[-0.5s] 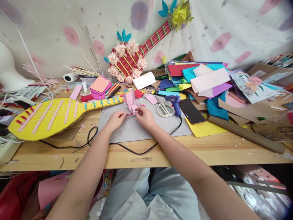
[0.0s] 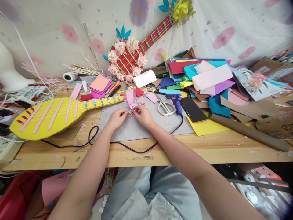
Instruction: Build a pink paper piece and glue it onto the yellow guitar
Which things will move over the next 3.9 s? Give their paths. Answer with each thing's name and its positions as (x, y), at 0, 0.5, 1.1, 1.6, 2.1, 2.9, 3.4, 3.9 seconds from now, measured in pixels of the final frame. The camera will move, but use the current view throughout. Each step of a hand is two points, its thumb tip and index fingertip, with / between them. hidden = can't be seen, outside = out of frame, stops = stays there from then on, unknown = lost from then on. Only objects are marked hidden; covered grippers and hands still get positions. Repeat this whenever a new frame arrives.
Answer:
folded pink paper piece with red pegs: (132, 100) (132, 100) (136, 100) (134, 96) (139, 100) stops
left hand: (127, 113)/(129, 116) (130, 113)/(131, 115) (142, 105)/(143, 105) (146, 104)/(149, 101) (144, 104)/(144, 103) (145, 102)/(143, 103) unknown
right hand: (135, 112)/(133, 110) (137, 111)/(135, 109) (144, 109)/(143, 105) (154, 106)/(154, 107) (152, 107)/(150, 107) (149, 107)/(147, 107) (148, 107)/(147, 107) (147, 105)/(145, 105)

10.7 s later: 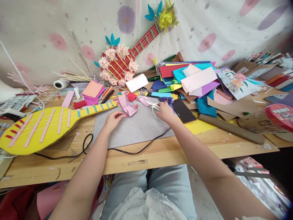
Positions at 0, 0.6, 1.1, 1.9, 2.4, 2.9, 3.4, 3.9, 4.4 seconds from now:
white-handled scissors: (153, 106) (141, 117) (139, 116) (144, 111) (147, 108) (151, 105) (155, 107) stops
right hand: (158, 111)/(158, 106) (139, 121)/(145, 115) (135, 118)/(146, 114) unknown

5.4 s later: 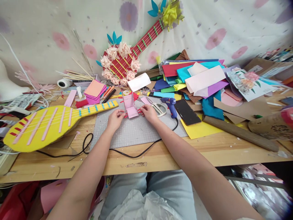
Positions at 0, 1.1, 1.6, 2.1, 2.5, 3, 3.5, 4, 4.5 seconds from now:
left hand: (125, 113)/(124, 113) (132, 113)/(133, 112) (132, 113)/(131, 115) (132, 113)/(131, 114) (132, 112)/(130, 113) (123, 115)/(124, 105) (125, 114)/(126, 114) (125, 113)/(128, 113) (127, 115)/(125, 117)
right hand: (140, 108)/(140, 110) (139, 116)/(140, 112) (137, 117)/(140, 113) (138, 116)/(141, 114) (138, 116)/(140, 114) (144, 110)/(143, 109) (132, 110)/(131, 111) stops

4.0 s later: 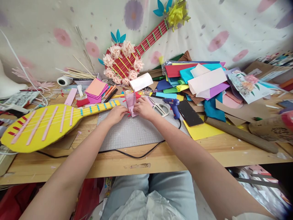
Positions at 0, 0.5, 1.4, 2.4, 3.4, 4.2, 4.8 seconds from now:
blue hot glue gun: (174, 105) (174, 105) (174, 105) (174, 104) (152, 110) (149, 111) (150, 111)
small red stick: hidden (126, 114) (119, 113) (126, 113) (128, 114) stops
left hand: (127, 112)/(130, 113) (130, 115)/(127, 117) (123, 113)/(123, 113) (129, 114)/(129, 112) (129, 115)/(130, 114) stops
right hand: (135, 110)/(134, 113) (135, 111)/(135, 112) (140, 108)/(136, 104) (172, 107)/(178, 106) (148, 114)/(149, 112) (145, 116)/(147, 112) (146, 116)/(147, 112)

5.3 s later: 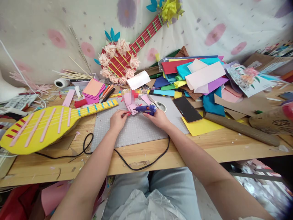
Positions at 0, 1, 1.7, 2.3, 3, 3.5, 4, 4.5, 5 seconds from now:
blue hot glue gun: (147, 109) (148, 109) (148, 109) (146, 110) (173, 97) (171, 99) (170, 101) stops
right hand: (144, 113)/(145, 110) (145, 113)/(146, 110) (144, 113)/(146, 110) (143, 114)/(145, 111) (167, 99)/(169, 102) (163, 98)/(169, 91) (137, 107)/(133, 106) (135, 107)/(134, 107) (135, 107)/(135, 108)

